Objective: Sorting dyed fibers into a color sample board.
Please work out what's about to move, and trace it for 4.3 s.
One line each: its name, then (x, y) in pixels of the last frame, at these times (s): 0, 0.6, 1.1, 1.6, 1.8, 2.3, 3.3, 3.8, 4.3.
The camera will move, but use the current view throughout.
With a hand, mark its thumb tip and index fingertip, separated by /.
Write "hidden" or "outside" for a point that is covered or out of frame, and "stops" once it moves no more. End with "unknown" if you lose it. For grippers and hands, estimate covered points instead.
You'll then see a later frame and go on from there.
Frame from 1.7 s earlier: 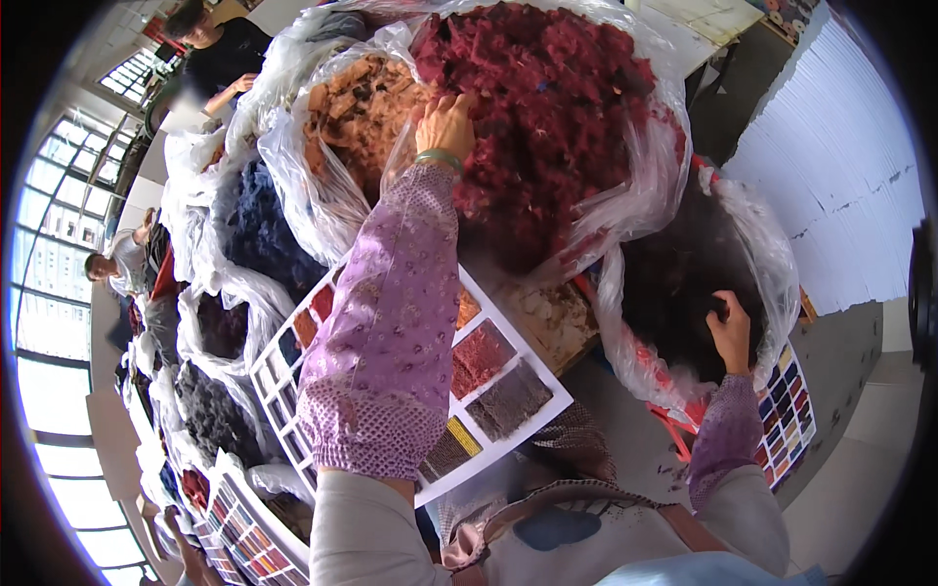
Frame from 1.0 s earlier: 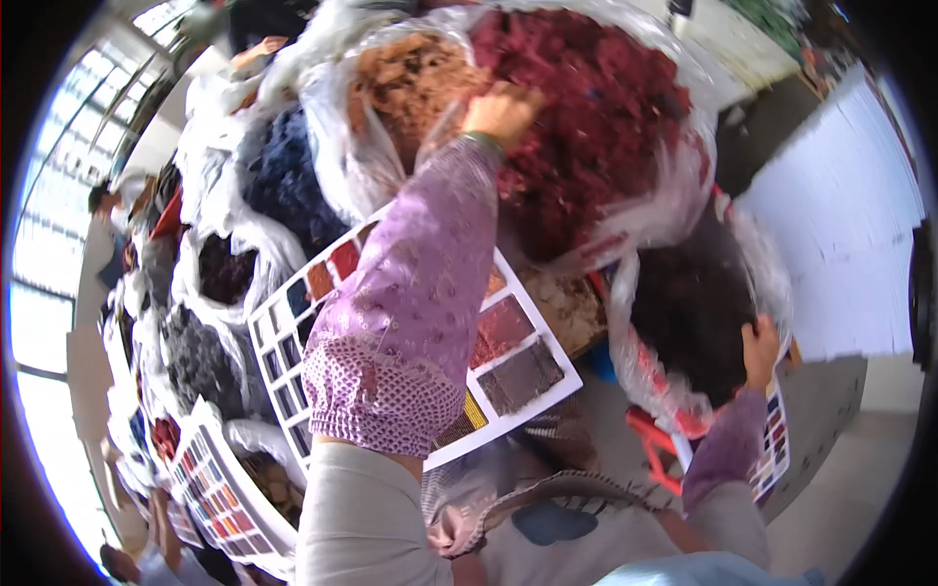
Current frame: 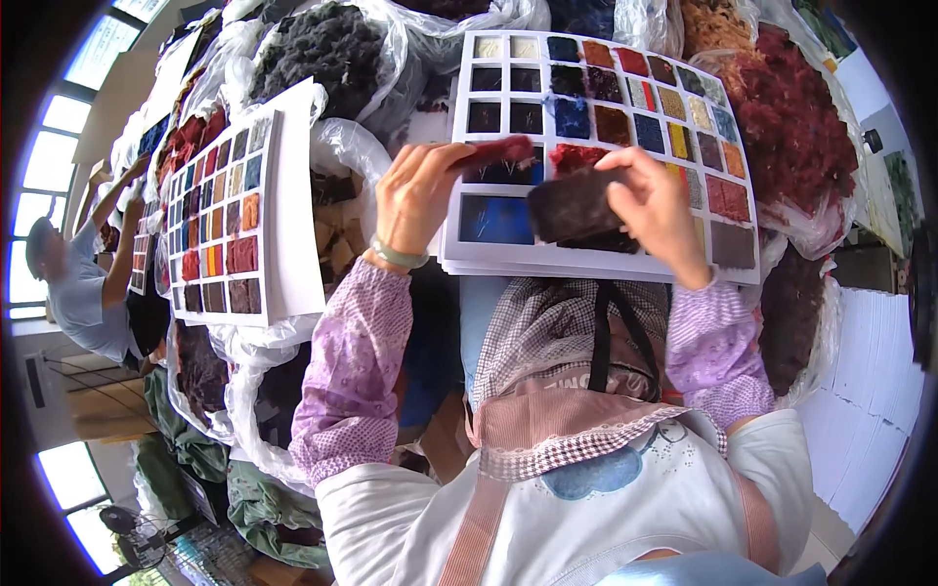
dark red rectangular swatch: (495, 151) (531, 165) (529, 172) (513, 165) stops
dark brown rectangular swatch: (577, 205) (490, 229) (504, 234) (508, 220) stops
blue square swatch: hidden hidden hidden hidden hidden hidden outside outside (481, 117)
orange square swatch: hidden hidden hidden hidden hidden hidden outside (654, 6) (526, 119)
left hand: (464, 169)/(476, 149) (510, 182)/(524, 141) (506, 206)/(523, 162) (485, 162)/(511, 138) (519, 28)/(529, 27) (571, 1)/outside outside outside (467, 102)/(466, 96)
right hand: (620, 187)/(613, 165) (520, 229)/(515, 212) (526, 232)/(527, 216) (668, 91)/(655, 82) (725, 57)/(720, 55) (731, 33)/(732, 26) outside (663, 2)/outside (542, 127)/(542, 125)

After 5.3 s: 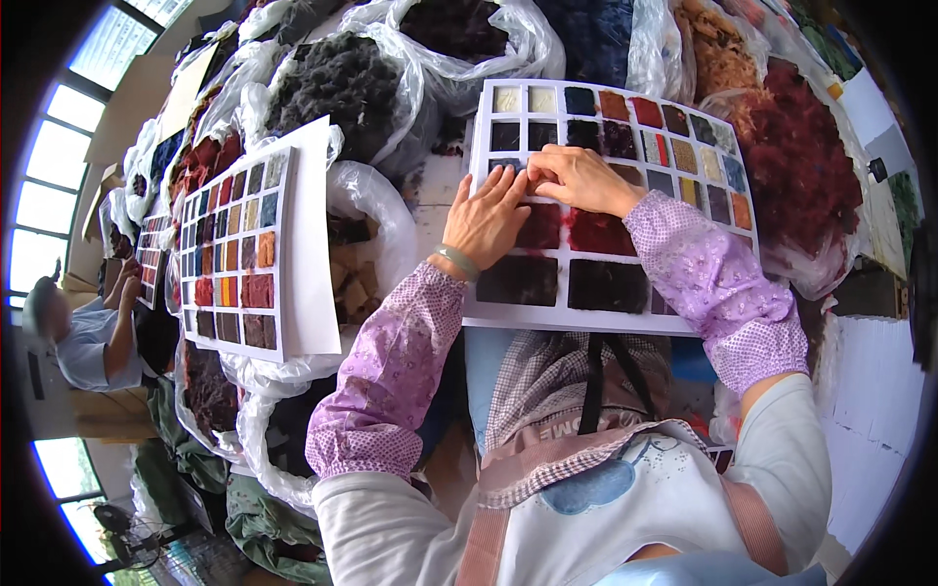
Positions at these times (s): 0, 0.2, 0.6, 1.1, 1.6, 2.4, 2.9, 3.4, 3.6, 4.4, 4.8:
gray square swatch: hidden hidden hidden hidden (349, 57) (416, 79) (516, 91) (510, 131) stops
dark purple square swatch: hidden hidden hidden hidden hidden hidden hidden (534, 99) (538, 99) (545, 132) (542, 134)
left hand: (521, 207)/(523, 172) (511, 207)/(516, 178) (374, 128)/(379, 126) (382, 108)/(382, 92) (356, 69)/(347, 64) (411, 96)/(401, 85) (486, 117)/(489, 105) (506, 117)/(509, 101) (506, 115)/(517, 103) (500, 151)/(499, 148) (504, 143)/(506, 117)
right hand: (542, 187)/(543, 174) (537, 185)/(536, 177) (495, 59)/(485, 57) (494, 88)/(487, 74) (502, 60)/(503, 52) (490, 68)/(488, 56) (524, 40)/(528, 34) (533, 110)/(535, 108) (539, 100)/(540, 97) (545, 139)/(540, 123) (548, 140)/(539, 128)

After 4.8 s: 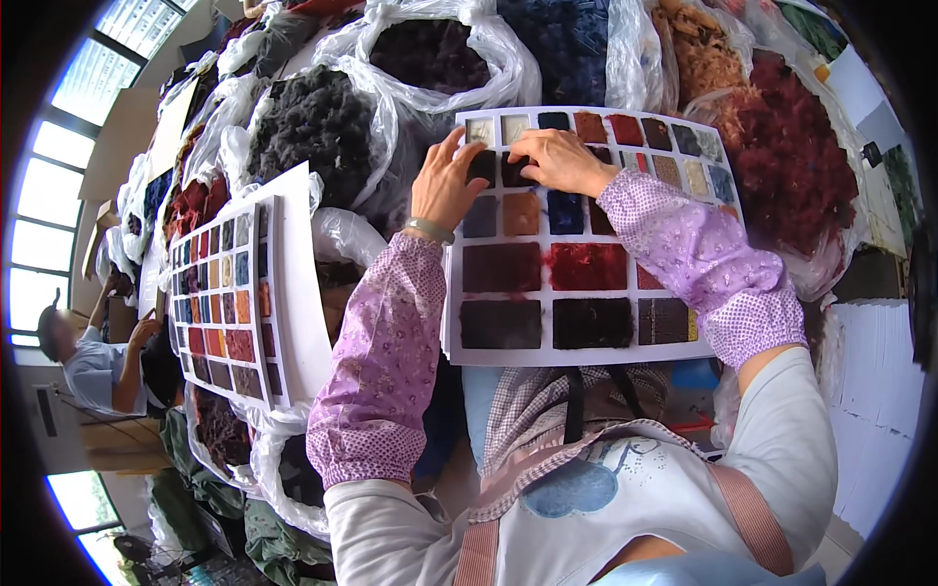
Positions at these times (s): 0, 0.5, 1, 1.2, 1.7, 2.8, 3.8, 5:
tan square swatch: hidden hidden hidden hidden hidden hidden (351, 271) (512, 129)
left hand: (479, 179)/(479, 152) (516, 207)/(488, 167) (519, 245)/(493, 198) (490, 348)/(467, 299) (496, 351)/(454, 319) (352, 454)/(336, 448) (320, 451)/(310, 449) (475, 126)/(478, 113)
right hand: (525, 170)/(515, 158) (525, 179)/(517, 168) (538, 196)/(524, 172) (617, 279)/(601, 241) (673, 294)/(670, 261) (465, 298)/(446, 296) (363, 264)/(353, 249) (519, 131)/(515, 118)

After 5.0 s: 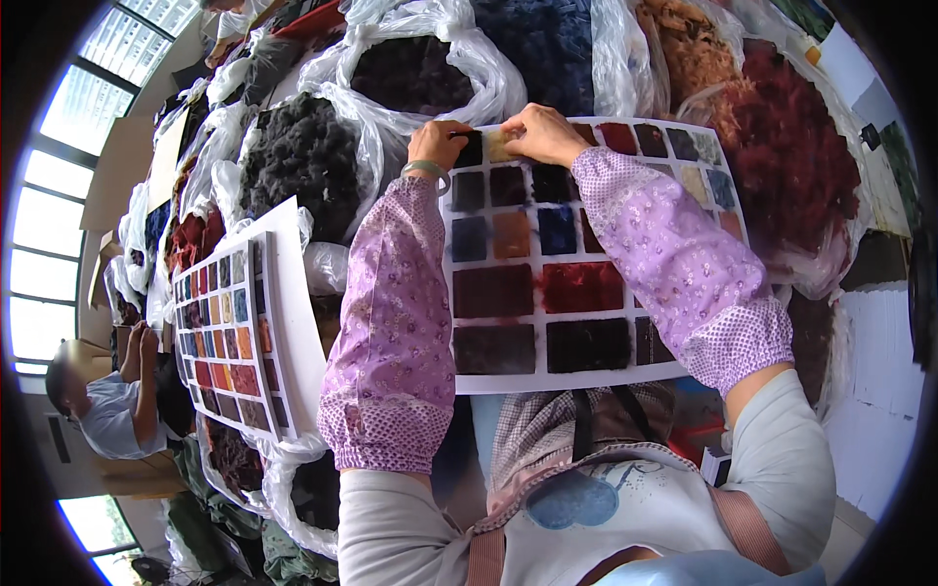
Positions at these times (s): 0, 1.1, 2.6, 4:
stack of color sample boards: (589, 252) (606, 263) (725, 405) (782, 500)
dark red rectangular swatch: (492, 290) (501, 286) (600, 380) (763, 461)
dark brown rectangular swatch: (494, 349) (501, 345) (548, 460) (731, 466)
blue square swatch: (469, 239) (477, 237) (594, 368) (776, 438)
orange square swatch: (510, 234) (519, 234) (644, 383) (772, 462)
gray square swatch: (467, 190) (474, 200) (656, 344) (800, 435)
dark purple square swatch: (507, 185) (516, 188) (647, 311) (795, 456)
black square swatch: (467, 148) (472, 149) (619, 242) (817, 430)
tan square swatch: (501, 144) (510, 144) (641, 239) (813, 450)
left hand: (464, 143)/(467, 129) (456, 279)/(442, 248) (680, 285)/(680, 305) (771, 438)/(763, 438)
right hand: (509, 145)/(504, 131) (747, 290)/(727, 285) (726, 368)/(704, 344) (715, 580)/(718, 566)

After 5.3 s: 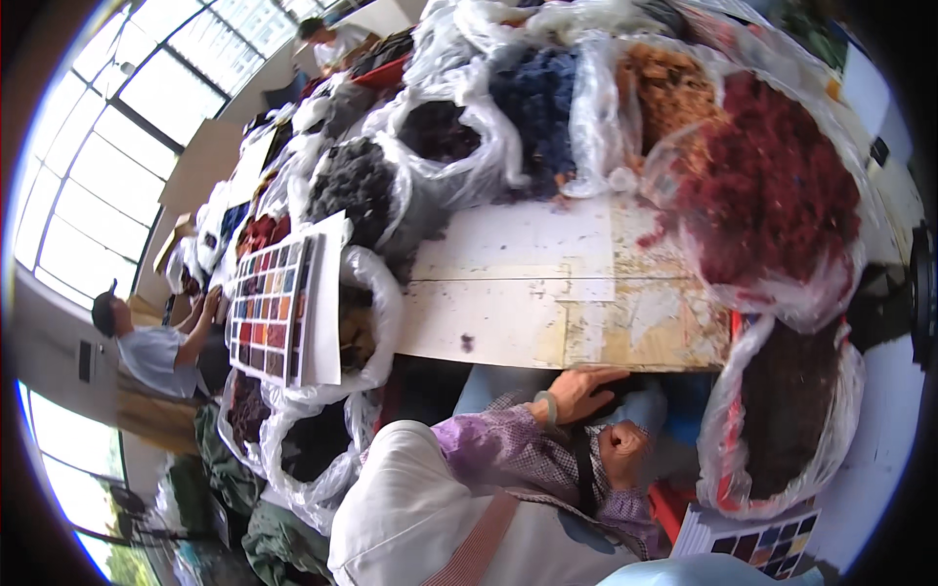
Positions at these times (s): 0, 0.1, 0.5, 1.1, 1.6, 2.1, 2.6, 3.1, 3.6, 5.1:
partly filled color sample board: (267, 311) (267, 311) (259, 314) (251, 319) (352, 334) (527, 303) (529, 288) stops
black square swatch: hidden hidden hidden hidden hidden hidden hidden hidden (355, 359) (379, 308)
left hand: (604, 398)/(621, 373) (543, 346)/(550, 317) (286, 371)/(268, 372) (274, 369)/(270, 367) (294, 415)/(302, 397) (420, 375)/(430, 364) (337, 417)/(327, 404) (320, 431)/(315, 430) (345, 363)/(337, 356) (367, 304)/(361, 296)
right hand: (614, 427)/(622, 445) (606, 413)/(619, 427) (483, 352)/(493, 355) (288, 344)/(299, 344) (475, 337)/(476, 314) (658, 341)/(670, 325) (645, 311)/(655, 286) (600, 348)/(601, 329) (648, 357)/(652, 343) (805, 460)/(811, 460)

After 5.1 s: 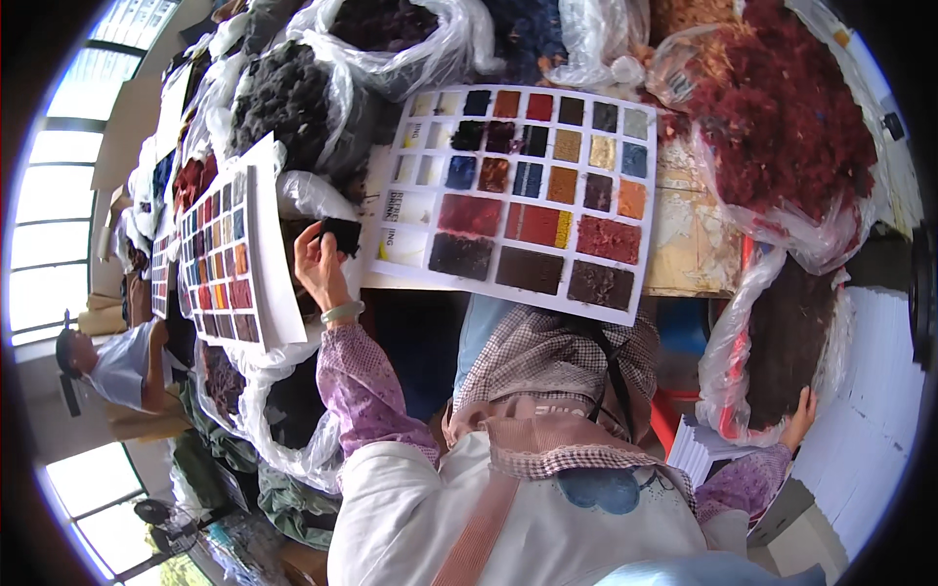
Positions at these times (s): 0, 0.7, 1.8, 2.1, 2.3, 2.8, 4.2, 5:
black square swatch: (342, 236) (262, 389) (322, 303) (388, 212) (402, 238) (401, 130) (434, 132) (434, 132)
tan square swatch: hidden hidden hidden (448, 131) (476, 99) (463, 119) (464, 127) (464, 127)
dark purple square swatch: hidden hidden hidden hidden hidden hidden (420, 55) (418, 36)
left hand: (325, 235)/(317, 226) (256, 399)/(246, 399) (309, 304)/(302, 295) (375, 216)/(367, 205) (389, 234)/(382, 229) (390, 130)/(389, 121) (304, 95)/(309, 93) (324, 90)/(329, 75)
right hand: (797, 388)/(801, 389) (616, 209)/(615, 199) (335, 264)/(333, 250) (455, 134)/(455, 122) (483, 93)/(485, 84) (458, 108)/(453, 104) (424, 61)/(418, 44) (419, 40)/(427, 26)

